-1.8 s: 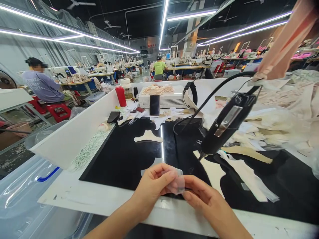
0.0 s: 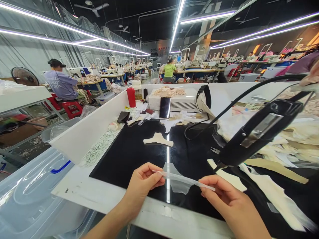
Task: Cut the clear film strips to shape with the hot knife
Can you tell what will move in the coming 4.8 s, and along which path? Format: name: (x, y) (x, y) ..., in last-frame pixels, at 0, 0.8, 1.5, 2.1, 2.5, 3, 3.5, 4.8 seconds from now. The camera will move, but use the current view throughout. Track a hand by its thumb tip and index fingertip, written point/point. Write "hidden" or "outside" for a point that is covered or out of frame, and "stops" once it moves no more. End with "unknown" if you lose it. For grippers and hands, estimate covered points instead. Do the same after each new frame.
translucent T-shaped film piece: (182, 180) (181, 186) (175, 191) (174, 171) (171, 173) (171, 173) (171, 173) (174, 173)
left hand: (164, 171)/(162, 175) (179, 184)/(180, 180) (181, 181)/(179, 189) (170, 168)/(170, 167) (165, 169)/(165, 174) (165, 170)/(166, 175) (163, 171)/(166, 173) (169, 175)/(174, 174)
right hand: (199, 185)/(199, 188) (180, 186)/(177, 189) (201, 183)/(196, 178) (183, 171)/(179, 171) (179, 172)/(175, 169) (180, 173)/(175, 171) (180, 172)/(175, 171) (179, 173)/(173, 167)

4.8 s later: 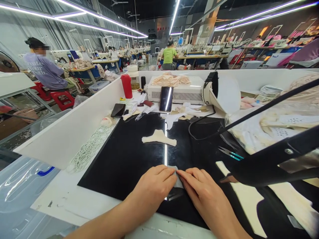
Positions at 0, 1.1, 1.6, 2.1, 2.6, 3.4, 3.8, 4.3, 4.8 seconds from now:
black electric hot knife: (282, 158) hidden (244, 136) (239, 135) (230, 136) (219, 134) (263, 139) (300, 160) (314, 166)
translucent T-shaped film piece: (177, 178) (184, 185) stops
left hand: (172, 182)/(178, 179) (169, 183)/(179, 182) (175, 185)/(179, 186) (176, 184)/(180, 184) (176, 185)/(180, 184) (177, 185)/(178, 184) (186, 203)/(180, 185) (184, 199)/(181, 185) (184, 198)/(181, 185)

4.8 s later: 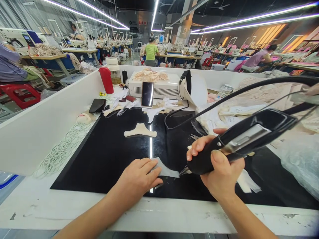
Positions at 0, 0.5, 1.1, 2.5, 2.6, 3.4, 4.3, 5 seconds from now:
black electric hot knife: (242, 139) (249, 141) (234, 143) (171, 139) (172, 140) (168, 137) (172, 144) (197, 129)
translucent T-shaped film piece: (162, 169) (163, 169) (163, 170) (146, 177) (146, 177) (144, 178) (142, 180) (153, 175)
translucent T-shaped film piece: (162, 169) (163, 169) (163, 170) (146, 177) (146, 177) (144, 178) (142, 180) (153, 175)
left hand: (163, 180)/(160, 171) (162, 180)/(161, 171) (161, 178)/(161, 170) (138, 179)/(139, 179) (137, 180)/(139, 179) (136, 187)/(139, 183) (131, 182)/(136, 178) (141, 174)/(148, 165)
right hand: (209, 149)/(214, 133) (214, 151)/(219, 134) (206, 151)/(211, 135) (143, 154)/(155, 136) (143, 155)/(155, 137) (140, 152)/(151, 136) (144, 159)/(152, 141) (169, 138)/(180, 125)

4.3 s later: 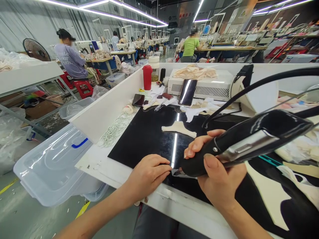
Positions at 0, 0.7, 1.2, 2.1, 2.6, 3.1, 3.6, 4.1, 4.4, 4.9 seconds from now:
black electric hot knife: (247, 143) (290, 132) (279, 133) (270, 140) (268, 149) (287, 143) (311, 138) (281, 140) (282, 140) (290, 148)
translucent T-shaped film piece: (179, 173) (193, 172) (198, 174) (193, 176) (191, 176) (191, 173) (185, 167) (185, 172) stops
translucent T-shaped film piece: (179, 173) (193, 172) (198, 174) (193, 176) (191, 176) (191, 173) (185, 167) (185, 172) stops
left hand: (168, 172)/(173, 170) (179, 167)/(187, 162) (185, 185)/(194, 163) (190, 193)/(198, 166) (188, 193)/(197, 164) (187, 189)/(194, 170) (172, 153)/(176, 158) (192, 192)/(193, 167) (191, 194)/(194, 168) (192, 196)/(195, 168)
right hand: (203, 151)/(210, 136) (238, 136)/(252, 124) (227, 138)/(239, 125) (225, 144)/(235, 132) (223, 156)/(230, 138) (238, 150)/(246, 134) (248, 141)/(260, 129) (232, 145)/(244, 133) (232, 144)/(244, 133) (232, 151)/(242, 139)

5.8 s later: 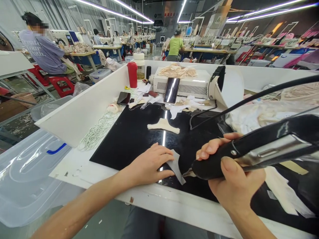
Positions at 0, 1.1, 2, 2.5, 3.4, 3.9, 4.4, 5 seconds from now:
black electric hot knife: (262, 147) (261, 141) (264, 139) (251, 138) (275, 152) (277, 153) stops
translucent T-shaped film piece: (174, 163) (178, 162) (178, 165) (179, 168) (183, 168) stops
translucent T-shaped film piece: (174, 163) (178, 162) (178, 165) (179, 168) (183, 168) stops
left hand: (173, 176)/(176, 163) (174, 178)/(180, 179) (172, 183)/(180, 170) (172, 186)/(179, 169) (174, 190)/(183, 169) (175, 189)/(185, 178) stops
right hand: (220, 156)/(228, 139) (212, 149)/(223, 134) (217, 147)/(226, 132) (207, 148)/(217, 132) (225, 161)/(232, 142) (225, 161)/(234, 142) (227, 162)/(235, 143) (225, 160)/(233, 144)

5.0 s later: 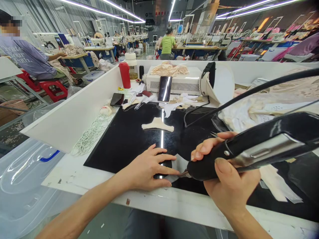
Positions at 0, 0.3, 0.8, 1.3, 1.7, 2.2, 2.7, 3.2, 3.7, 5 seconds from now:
black electric hot knife: (259, 147) (254, 152) (268, 143) (283, 141) (269, 142) (278, 141) (276, 139) (284, 139) (271, 131) (271, 125)
translucent T-shaped film piece: (178, 165) (177, 165) (179, 166) (181, 166) (180, 165) (182, 164) (182, 164) (181, 165) (178, 167) (159, 128)
translucent T-shaped film piece: (178, 165) (177, 165) (179, 166) (181, 166) (180, 165) (182, 164) (182, 164) (181, 165) (178, 167) (159, 128)
left hand: (170, 186)/(181, 176) (171, 186)/(178, 177) (170, 187)/(179, 176) (170, 187)/(180, 176) (171, 188)/(181, 176) (170, 188)/(181, 176) (169, 187)/(181, 176) (170, 189)/(181, 177) (168, 161)/(173, 155) (160, 128)/(155, 122)
right hand: (213, 156)/(220, 139) (208, 164)/(215, 143) (227, 151)/(234, 134) (239, 145)/(248, 131) (230, 146)/(240, 133) (242, 143)/(254, 131) (242, 139)/(253, 130) (245, 139)/(258, 129) (242, 134)/(256, 127) (168, 128)/(165, 130)

